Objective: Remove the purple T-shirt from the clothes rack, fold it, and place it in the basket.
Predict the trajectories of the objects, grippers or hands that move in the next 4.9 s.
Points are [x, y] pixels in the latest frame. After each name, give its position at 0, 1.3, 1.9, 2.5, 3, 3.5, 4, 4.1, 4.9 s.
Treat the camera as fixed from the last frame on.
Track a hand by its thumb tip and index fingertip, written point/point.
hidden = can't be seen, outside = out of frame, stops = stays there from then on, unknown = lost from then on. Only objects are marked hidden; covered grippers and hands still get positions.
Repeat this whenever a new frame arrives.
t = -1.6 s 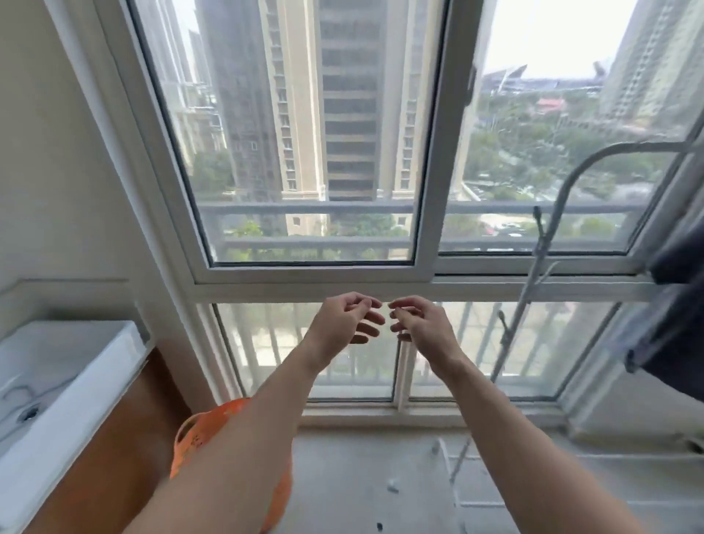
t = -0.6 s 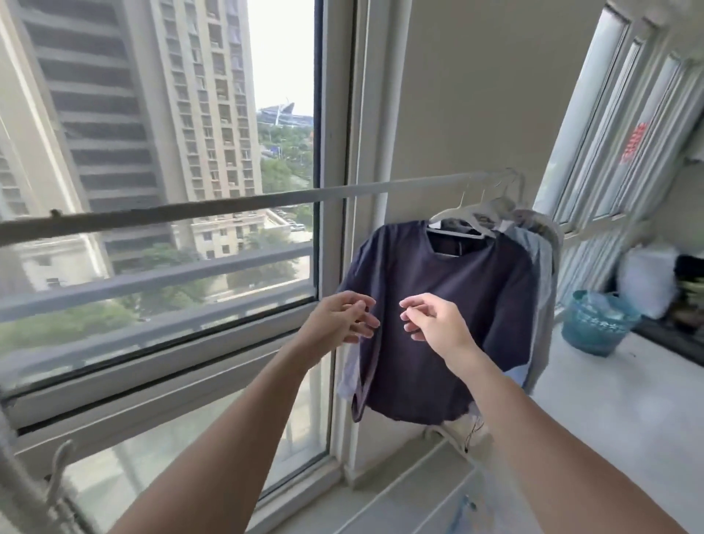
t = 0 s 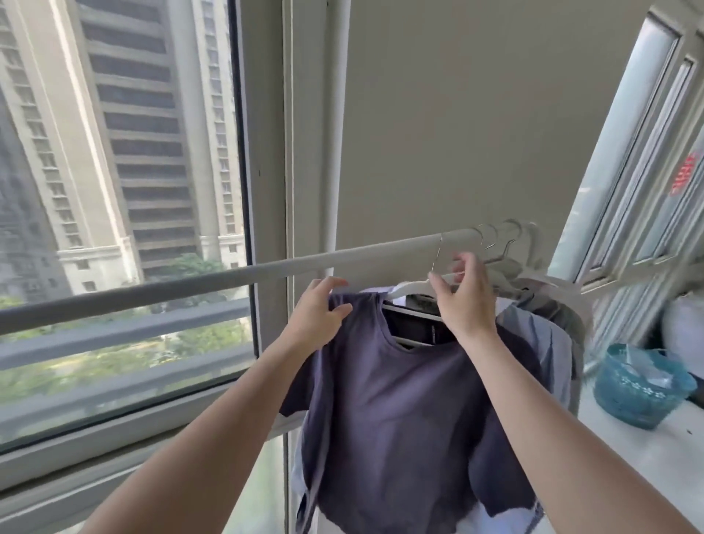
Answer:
purple T-shirt: [405, 418] outside hidden hidden hidden hidden hidden hidden hidden

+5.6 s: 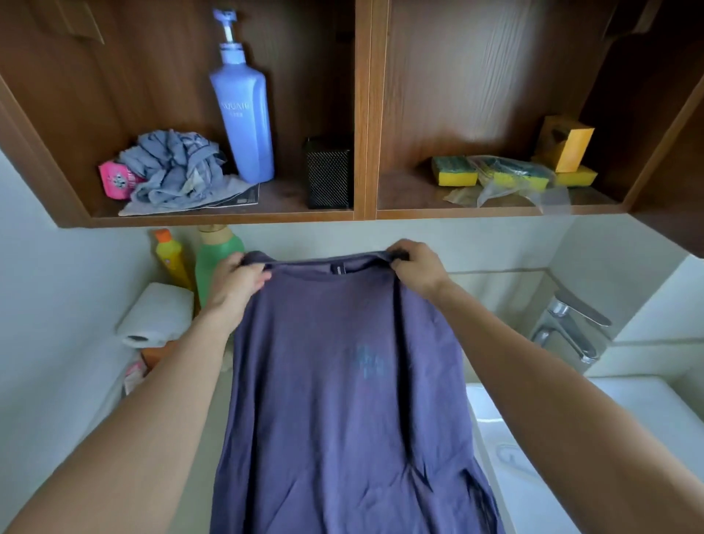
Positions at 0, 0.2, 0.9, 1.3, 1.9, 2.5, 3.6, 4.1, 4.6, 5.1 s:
purple T-shirt: [341, 407] [343, 392] [351, 399] [370, 394] [364, 405] [363, 424] [348, 451] [342, 465] [350, 468] [353, 433]
left hand: [264, 261]/[259, 255] [309, 322]/[297, 286] [330, 369]/[314, 346] [382, 385]/[366, 355] [344, 351]/[343, 357] [362, 385]/[375, 380] [425, 488]/[412, 442] [406, 475]/[409, 442] [385, 423]/[378, 396] [327, 396]/[304, 369]
right hand: [400, 266]/[385, 258] [379, 293]/[386, 268] [434, 351]/[452, 348] [472, 311]/[484, 310] [421, 361]/[421, 356] [435, 406]/[437, 388] outside outside [451, 533]/outside [401, 466]/[400, 431]

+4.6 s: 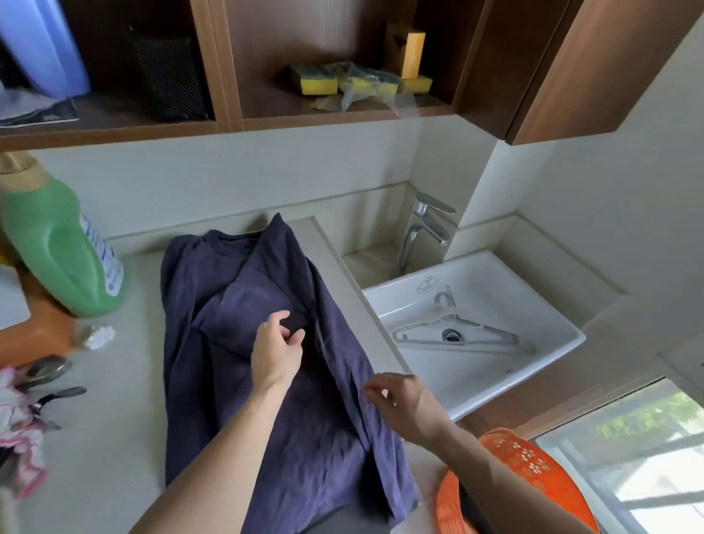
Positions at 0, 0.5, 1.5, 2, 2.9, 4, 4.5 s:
purple T-shirt: [275, 380] [271, 357] [268, 328] [271, 328] [264, 335] [257, 333] [272, 332]
left hand: [299, 334]/[287, 314] [234, 333]/[201, 317] [196, 318]/[209, 304] [195, 283]/[186, 288] [208, 320]/[175, 299] [127, 294]/[128, 299] [251, 319]/[252, 300]
right hand: [370, 388]/[367, 392] [321, 365]/[314, 339] [255, 316]/[255, 300] [261, 323]/[262, 306] [261, 319]/[255, 305] [230, 328]/[228, 322] [265, 281]/[265, 265]

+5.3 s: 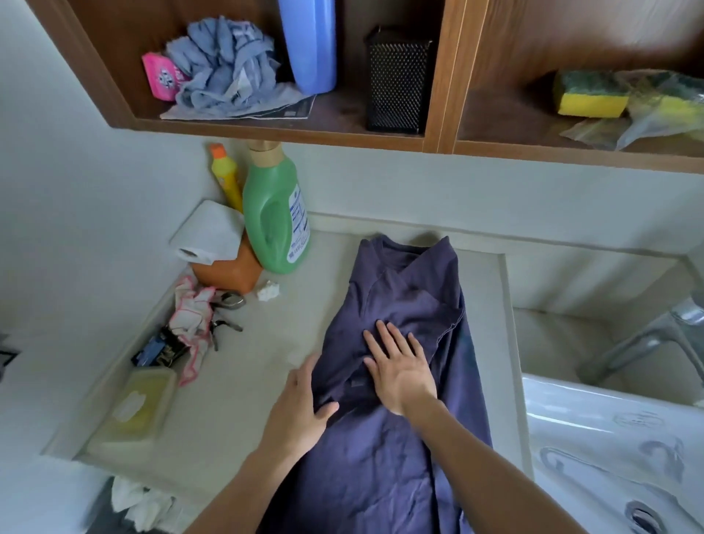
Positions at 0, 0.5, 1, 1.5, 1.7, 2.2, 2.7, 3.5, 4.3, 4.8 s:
purple T-shirt: [391, 396] [376, 418] [342, 452] [369, 456] [373, 448] [385, 416] [398, 412] [391, 430] [395, 390] [388, 344]
left hand: [334, 405]/[314, 354] [282, 467]/[269, 459] [191, 486]/[179, 503] outside outside/[292, 520] [316, 471]/[303, 441] [325, 482]/[319, 449] [321, 471]/[319, 439] [359, 381]/[361, 348] [377, 293]/[369, 278]
right hand: [370, 356]/[370, 329] [347, 436]/[336, 413] [319, 444]/[330, 392] [367, 430]/[357, 418] [395, 400]/[395, 380] [421, 341]/[419, 327] [413, 305]/[409, 291] [353, 427]/[369, 416] [397, 327]/[402, 300] [390, 283]/[396, 268]

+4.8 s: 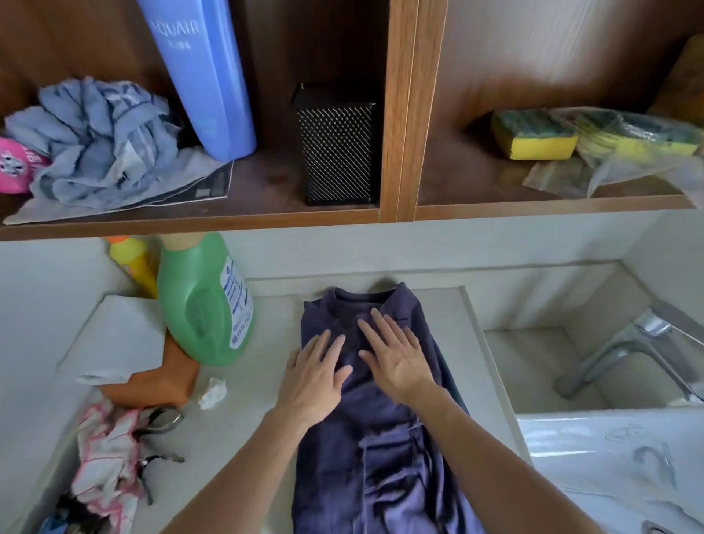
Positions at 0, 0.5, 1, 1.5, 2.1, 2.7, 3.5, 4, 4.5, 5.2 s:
purple T-shirt: [374, 424] [382, 409] [380, 389] [384, 453] [382, 445] [380, 431] [396, 442] [394, 450] [392, 440] [412, 368]
left hand: [351, 366]/[336, 344] [330, 320]/[311, 313] [322, 272]/[310, 259] [327, 372]/[321, 362] [344, 354]/[348, 353] [323, 330]/[305, 316] [319, 356]/[318, 349] [309, 396]/[292, 366] [341, 402]/[306, 361] [320, 389]/[318, 363]
right hand: [363, 350]/[365, 326] [403, 312]/[415, 298] [420, 264]/[423, 249] [441, 372]/[450, 356] [407, 355]/[402, 352] [429, 322]/[440, 301] [446, 328]/[445, 326] [445, 401]/[446, 368] [410, 398]/[419, 360] [484, 357]/[481, 337]

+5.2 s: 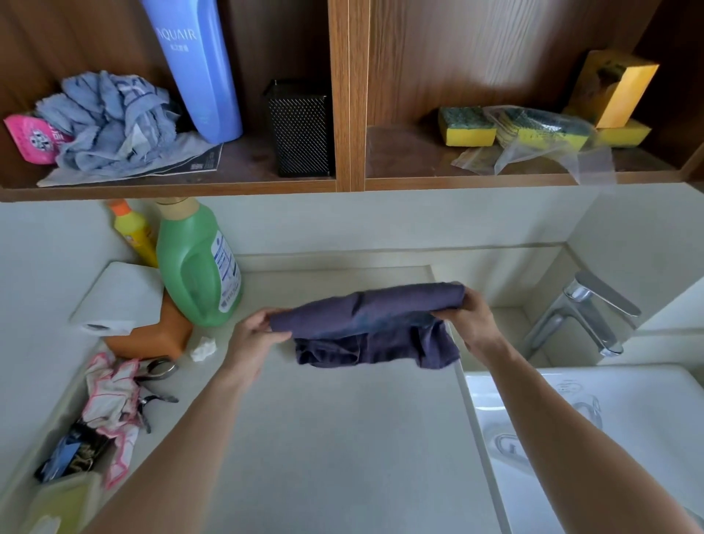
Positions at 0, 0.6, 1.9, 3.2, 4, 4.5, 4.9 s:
purple T-shirt: [372, 323] [375, 366] [373, 494] outside outside outside outside
left hand: [293, 338]/[292, 317] [360, 367]/[353, 326] [308, 481]/[311, 464] outside outside outside outside
right hand: [433, 315]/[431, 298] [396, 340]/[393, 322] [460, 433]/[471, 432] outside outside outside outside

